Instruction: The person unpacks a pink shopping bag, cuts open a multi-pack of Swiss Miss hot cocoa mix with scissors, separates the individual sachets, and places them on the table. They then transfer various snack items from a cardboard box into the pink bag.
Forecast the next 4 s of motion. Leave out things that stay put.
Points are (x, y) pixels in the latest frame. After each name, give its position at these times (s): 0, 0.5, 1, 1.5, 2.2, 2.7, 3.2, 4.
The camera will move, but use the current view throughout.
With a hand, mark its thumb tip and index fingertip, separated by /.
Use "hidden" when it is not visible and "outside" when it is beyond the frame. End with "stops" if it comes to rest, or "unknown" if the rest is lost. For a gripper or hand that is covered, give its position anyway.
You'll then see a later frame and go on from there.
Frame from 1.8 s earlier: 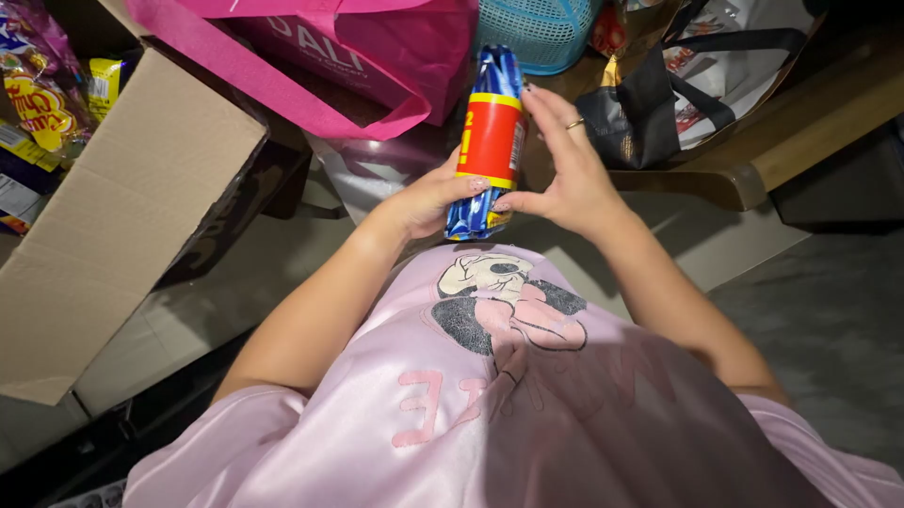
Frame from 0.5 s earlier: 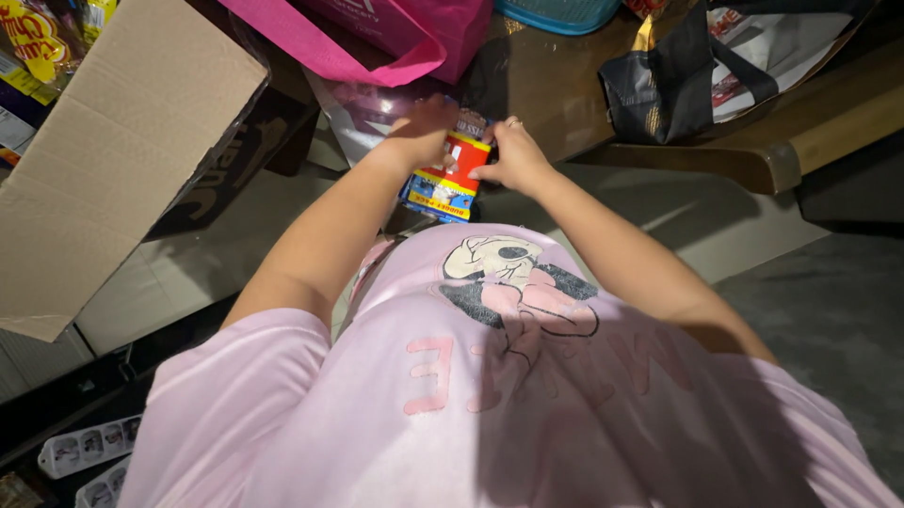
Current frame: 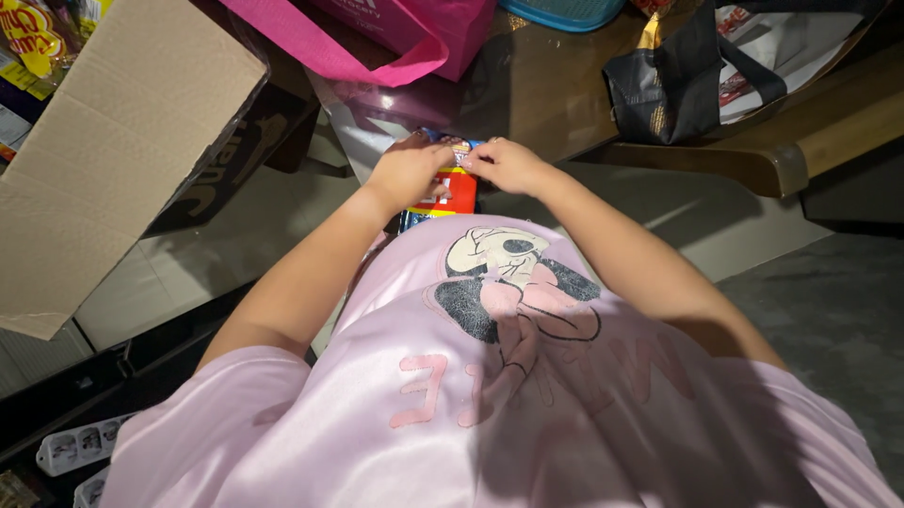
blue Swiss Miss sachet strip pack: (439, 181) (431, 162) (434, 174) (423, 193) (437, 185) (441, 195) (441, 168) (374, 165)
red and yellow cardboard sleeve: (448, 192) (453, 193) (458, 186) (450, 193) (459, 194) (474, 206) (485, 173) (512, 91)
left hand: (440, 194)/(456, 150) (441, 194)/(450, 188) (408, 213)/(409, 200) (420, 198)/(450, 153) (426, 210)/(446, 152) (400, 219)/(456, 175) (402, 198)/(451, 149) (415, 177)/(380, 108)
right hand: (467, 166)/(469, 164) (456, 162)/(463, 160) (466, 180)/(476, 169) (447, 192)/(462, 173) (459, 204)/(478, 196) (445, 201)/(449, 191) (474, 187)/(475, 183) (621, 89)/(623, 96)

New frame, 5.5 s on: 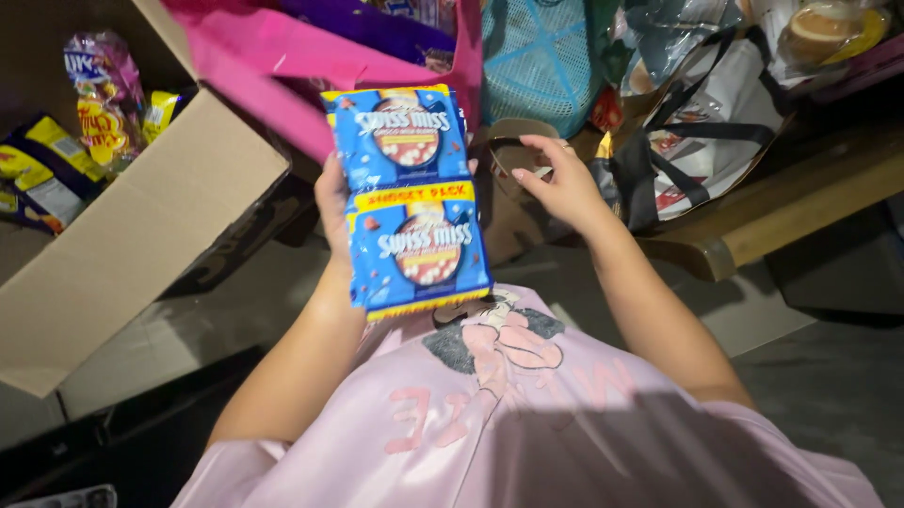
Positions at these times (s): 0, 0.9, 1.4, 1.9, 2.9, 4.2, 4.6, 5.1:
blue Swiss Miss sachet strip pack: (407, 198) (507, 180) (369, 96) (287, 103) (244, 158) (287, 172) (332, 146) (300, 165)
red-handled scissors: hidden (601, 112) (606, 120) (430, 196) (340, 233) (432, 130) (423, 165) (384, 262)
left hand: (330, 151)/(431, 124) (489, 122)/(527, 119) (312, 58)/(339, 5) (219, 84)/(180, 10) (225, 148)/(145, 73) (229, 151)/(289, 110) (252, 131)/(262, 80) (233, 124)/(277, 99)
right hand: (515, 175)/(522, 138) (599, 122)/(611, 116) (602, 126)/(618, 116) (462, 257)/(433, 245) (361, 264)/(350, 282) (425, 190)/(410, 177) (367, 202)/(387, 155) (389, 297)/(385, 307)

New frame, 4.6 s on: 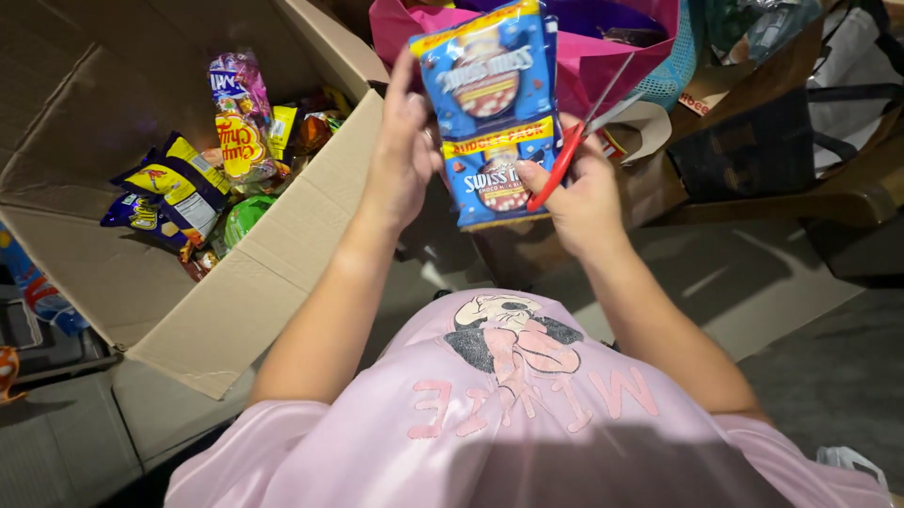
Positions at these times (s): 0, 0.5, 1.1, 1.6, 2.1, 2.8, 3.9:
blue Swiss Miss sachet strip pack: (492, 120) (458, 141) (463, 147) (454, 168) (431, 178) (470, 194) (509, 168)
red-handled scissors: (576, 134) (546, 225) (543, 199) (621, 136) (545, 224) hidden hidden
left hand: (431, 107)/(430, 63) (415, 102)/(436, 81) (420, 112)/(427, 92) (416, 129)/(416, 107) (373, 141)/(467, 137) (417, 164)/(455, 154) (463, 238)/(483, 194)
right hand: (521, 171)/(536, 127) (554, 257)/(542, 269) (548, 227)/(539, 247) (622, 189)/(582, 198) (537, 238)/(550, 228) (522, 218)/(503, 174) (524, 61)/(524, 26)

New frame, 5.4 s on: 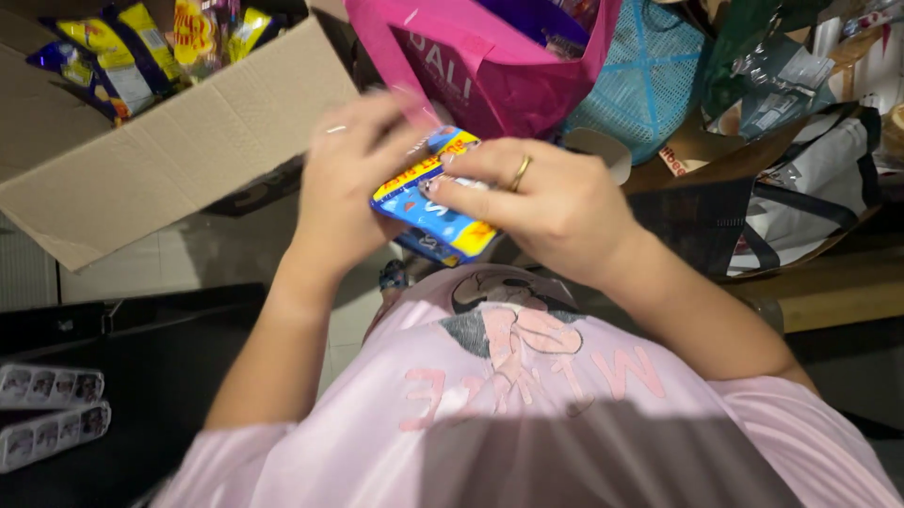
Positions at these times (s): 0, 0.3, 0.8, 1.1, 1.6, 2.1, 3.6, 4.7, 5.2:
blue Swiss Miss sachet strip pack: (435, 198) (400, 197) (380, 193) (373, 193) (375, 134) (473, 145) (522, 188) (485, 202) (475, 206)
single blue Swiss Miss sachet: hidden hidden hidden hidden hidden hidden (573, 193) (578, 213) (578, 218)
left hand: (420, 192)/(420, 130) (395, 156)/(402, 124) (380, 160)/(379, 122) (378, 158)/(386, 123) (329, 86)/(355, 64) (466, 121)/(464, 82) (502, 198)/(543, 116) (561, 149)/(565, 147) (536, 186)/(539, 180)
right hand: (485, 204)/(443, 181) (490, 206)/(487, 125) (434, 211)/(423, 145) (444, 209)/(432, 181) (493, 173)/(491, 169) (612, 115)/(504, 125) (582, 168)/(573, 160) (572, 155)/(568, 166) (553, 194)/(551, 192)

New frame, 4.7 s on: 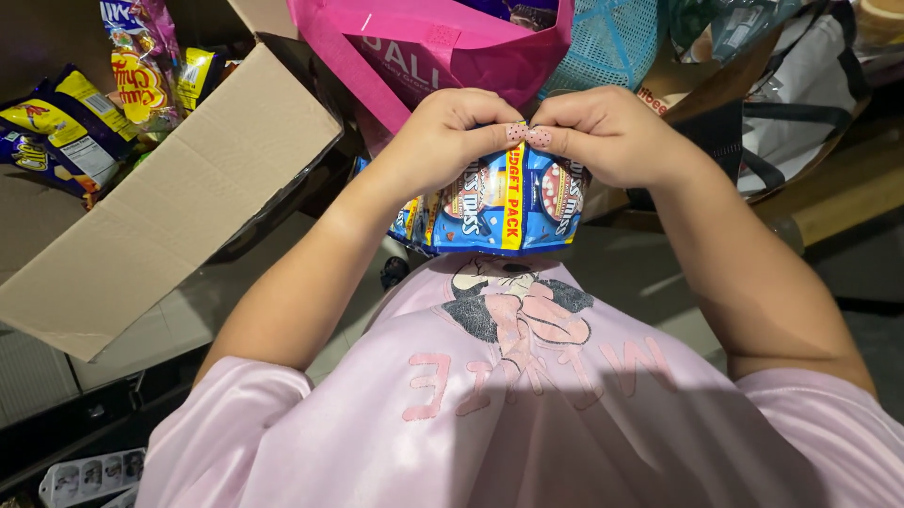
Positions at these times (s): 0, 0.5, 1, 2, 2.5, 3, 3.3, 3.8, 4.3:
blue Swiss Miss sachet strip pack: (459, 205) (451, 209) (451, 214) (443, 218) (442, 216) (443, 219) (442, 219) (437, 216) (430, 202)
single blue Swiss Miss sachet: (554, 198) (556, 202) (550, 206) (555, 204) (559, 208) (570, 211) (569, 208) (581, 204) (600, 147)
single blue Swiss Miss sachet: (477, 200) (474, 205) (478, 208) (477, 208) (479, 205) (482, 211) (482, 206) (478, 200) (464, 180)
left hand: (522, 139)/(527, 135) (507, 179)/(510, 172) (507, 190)/(505, 184) (502, 212)/(499, 197) (504, 201)/(502, 189) (502, 222)/(501, 201) (502, 220)/(498, 198) (493, 207)/(490, 186) (485, 181)/(481, 159)
right hand: (536, 141)/(535, 152) (526, 183)/(525, 181) (529, 189)/(529, 180) (536, 207)/(543, 191) (530, 201)/(532, 195) (543, 225)/(544, 209) (540, 217)/(539, 208) (554, 209)/(550, 201) (581, 135)/(587, 133)

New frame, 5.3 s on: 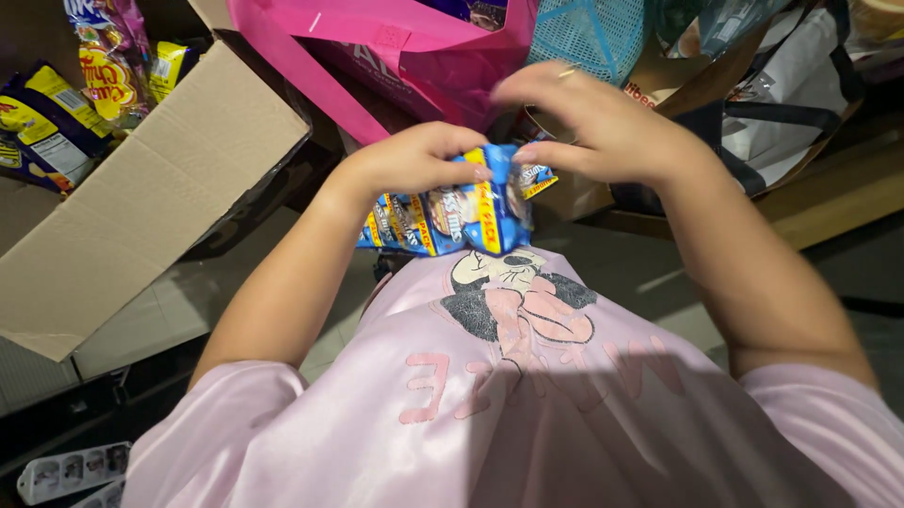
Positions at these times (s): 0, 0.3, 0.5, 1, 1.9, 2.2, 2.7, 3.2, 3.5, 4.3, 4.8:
blue Swiss Miss sachet strip pack: (431, 214) (436, 217) (433, 217) (434, 221) (431, 223) (432, 219) (435, 219) (430, 209) (420, 200) (457, 209) (458, 209)
single blue Swiss Miss sachet: (508, 198) (521, 209) (523, 207) (524, 216) (528, 216) (528, 212) (550, 213) (555, 200) (558, 164) hidden hidden
left hand: (486, 179)/(492, 172) (489, 178)/(488, 177) (484, 173)/(487, 172) (485, 189)/(483, 188) (481, 225)/(479, 212) (483, 212)/(479, 199) (494, 227)/(495, 210) (475, 210)/(481, 191) (460, 191)/(468, 175) (473, 179)/(478, 174) (469, 181)/(464, 170)
right hand: (526, 162)/(508, 103) (509, 174)/(504, 173) (500, 180)/(489, 183) (503, 187)/(510, 191) (514, 223)/(518, 201) (508, 214)/(509, 202) (526, 230)/(528, 214) (534, 208)/(535, 199) (539, 160)/(538, 143) (508, 178)/(495, 126) (495, 187)/(494, 174)

